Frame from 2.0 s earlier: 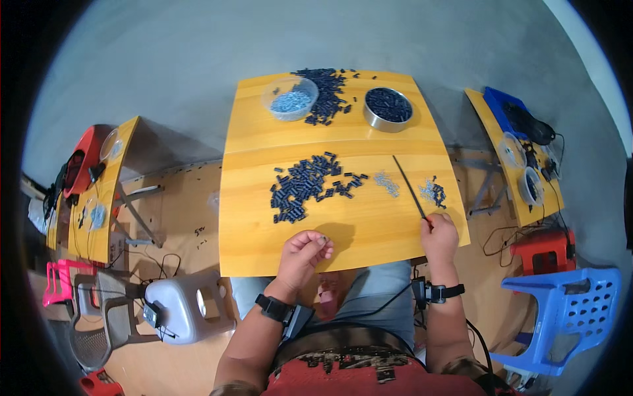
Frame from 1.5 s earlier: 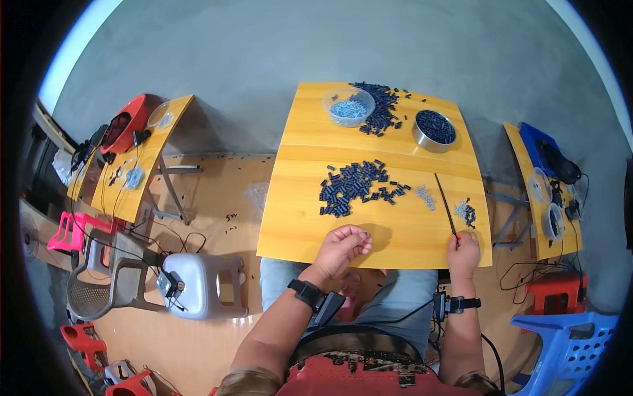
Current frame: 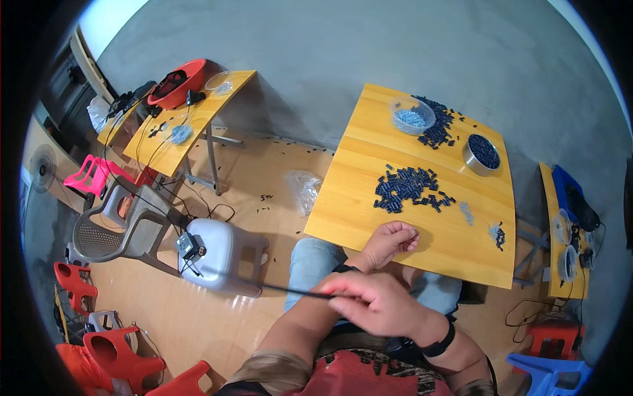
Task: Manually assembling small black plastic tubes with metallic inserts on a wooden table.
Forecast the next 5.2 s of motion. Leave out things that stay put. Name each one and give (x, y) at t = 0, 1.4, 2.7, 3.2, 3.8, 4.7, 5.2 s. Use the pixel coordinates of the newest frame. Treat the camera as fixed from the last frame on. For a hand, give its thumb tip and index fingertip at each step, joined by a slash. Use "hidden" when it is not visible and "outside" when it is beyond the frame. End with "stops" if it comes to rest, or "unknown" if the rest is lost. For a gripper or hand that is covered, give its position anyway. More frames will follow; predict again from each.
long thin black rod: (287, 289) (257, 325) (467, 200) (480, 237) (477, 231) (485, 221) (484, 216)
left hand: (410, 233)/(413, 234) (412, 232)/(415, 235) (406, 233)/(409, 234) (398, 233)/(401, 234) (398, 232)/(400, 234) (400, 233)/(403, 234) (402, 234)/(405, 236)
right hand: (335, 306)/(326, 292) (311, 337)/(301, 324) (474, 249)/(475, 237) (479, 266)/(484, 259) (476, 260)/(480, 254) (480, 242)/(485, 234) (440, 224)/(441, 224)

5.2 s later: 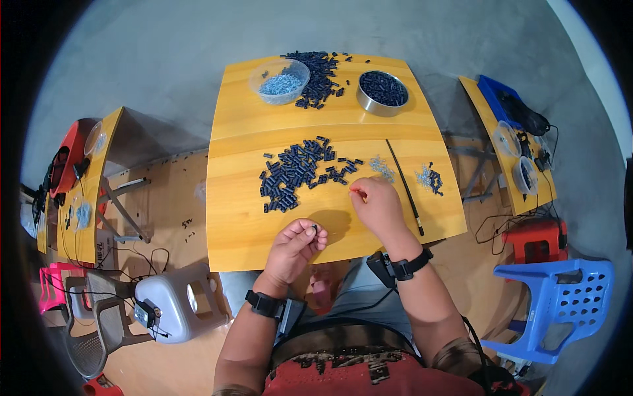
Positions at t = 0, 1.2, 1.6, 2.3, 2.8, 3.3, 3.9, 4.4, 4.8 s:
right hand: (354, 195)/(355, 194) (397, 183)/(398, 181) (394, 185)/(393, 184) (403, 188)/(404, 187) (408, 185)/(408, 182) (401, 187)/(401, 187) (398, 187)/(398, 187) (405, 190)/(405, 189) (410, 194)/(411, 192)

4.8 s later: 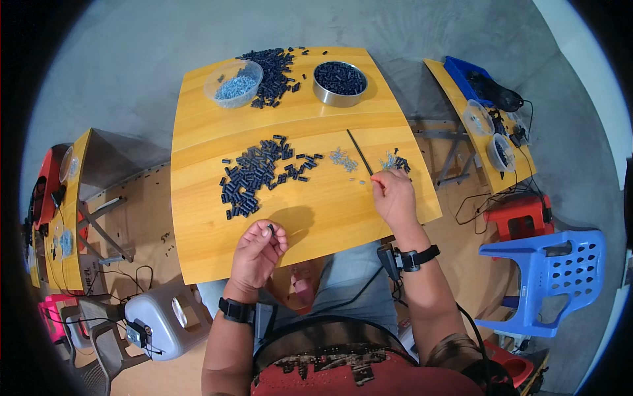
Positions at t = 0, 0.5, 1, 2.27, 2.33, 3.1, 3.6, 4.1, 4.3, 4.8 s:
small black plastic tube: (273, 228) (274, 227) (275, 230) (277, 230) (277, 230) (278, 231) (278, 231) (278, 231) (281, 232) (296, 246)
right hand: (376, 185)/(376, 182) (367, 185)/(367, 184) (312, 189)/(312, 188) (299, 169)/(298, 166) (294, 169)/(293, 167) (280, 168)/(281, 167) (280, 171)/(281, 171) (280, 174)/(279, 169) (286, 174)/(290, 168) (305, 236)/(302, 228)

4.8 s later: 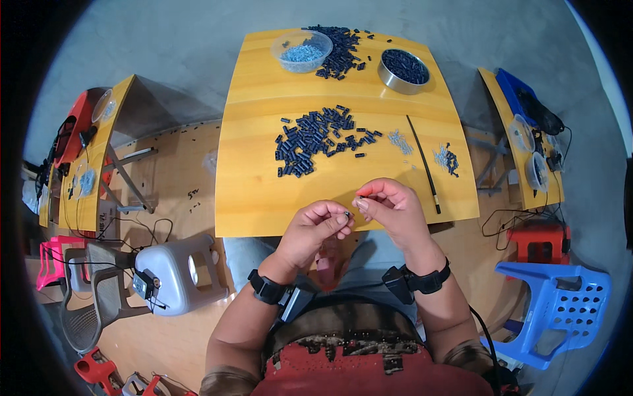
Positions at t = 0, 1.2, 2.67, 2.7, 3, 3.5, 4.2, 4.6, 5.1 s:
small black plastic tube: (347, 215) (363, 253) (362, 258) (362, 257) (359, 261) (354, 258) (354, 252) (356, 256) (344, 250)
small metallic insert: (356, 202) (367, 247) (364, 252) (364, 251) (361, 258) (354, 252) hidden hidden hidden
left hand: (340, 218)/(345, 217) (353, 257)/(360, 253) (357, 267)/(359, 265) (357, 267)/(358, 265) (352, 267)/(356, 269) (347, 262)/(350, 265) (344, 259)/(350, 258) (343, 261)/(352, 255) (336, 255)/(342, 252)
right hand: (359, 206)/(357, 197) (373, 253)/(372, 245) (371, 258)/(369, 252) (371, 258)/(369, 252) (367, 262)/(364, 256) (359, 259)/(357, 253) (358, 254)/(355, 245) (357, 255)/(353, 248) (348, 249)/(343, 244)

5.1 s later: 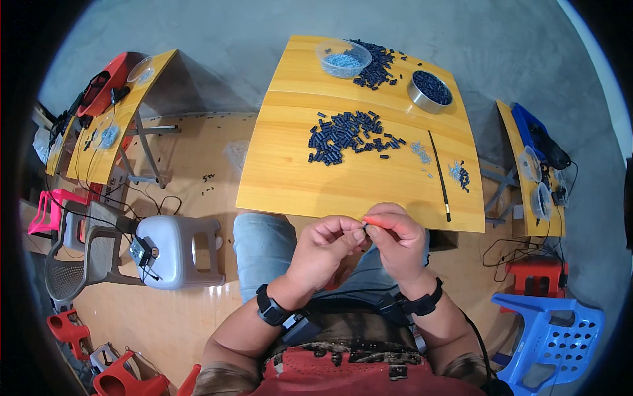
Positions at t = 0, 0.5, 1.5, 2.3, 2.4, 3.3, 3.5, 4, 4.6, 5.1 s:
small black plastic tube: (365, 230) (377, 230) (364, 226) (368, 234) (365, 236) (360, 238) (362, 238) (358, 243) (357, 236) (356, 231)
left hand: (357, 233)/(362, 232) (368, 239)/(372, 238) (361, 233)/(364, 231) (359, 239)/(368, 236) (355, 239)/(363, 235) (350, 240)/(361, 241) (351, 242)/(361, 242) (347, 238)/(358, 242) (351, 243)/(357, 242) (353, 237)/(355, 236)
right hand: (368, 230)/(365, 223) (381, 232)/(378, 225) (372, 228)/(369, 223) (375, 229)/(373, 224) (373, 229)/(371, 223) (373, 230)/(370, 223) (371, 234)/(368, 227) (369, 235)/(366, 229) (365, 238)/(362, 229) (364, 234)/(361, 227)

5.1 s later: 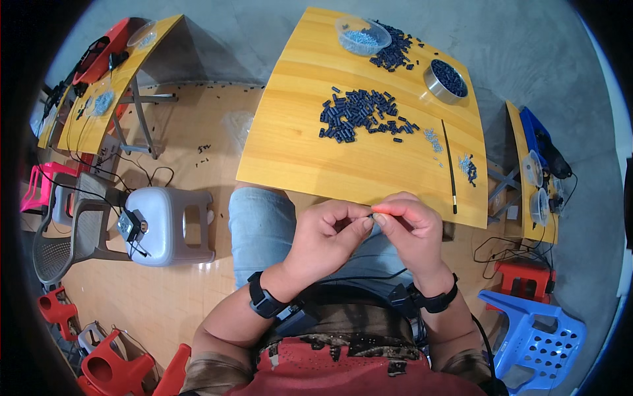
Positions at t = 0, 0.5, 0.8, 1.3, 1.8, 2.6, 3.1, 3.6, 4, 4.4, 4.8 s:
left hand: (368, 222)/(369, 221) (367, 216)/(372, 221) (365, 215)/(372, 220) (363, 225)/(368, 234) (362, 216)/(369, 222) (363, 218)/(368, 223) (364, 212)/(371, 217) (363, 217)/(368, 219) (364, 215)/(369, 217) (363, 212)/(371, 218) (377, 236)/(380, 241)
right hand: (378, 220)/(376, 212) (372, 227)/(377, 201) (368, 229)/(372, 206) (369, 236)/(371, 217) (374, 228)/(381, 225) (376, 227)/(380, 222) (375, 225)/(382, 219) (375, 227)/(381, 220) (375, 225)/(380, 218) (370, 220)/(373, 212) (422, 241)/(427, 234)

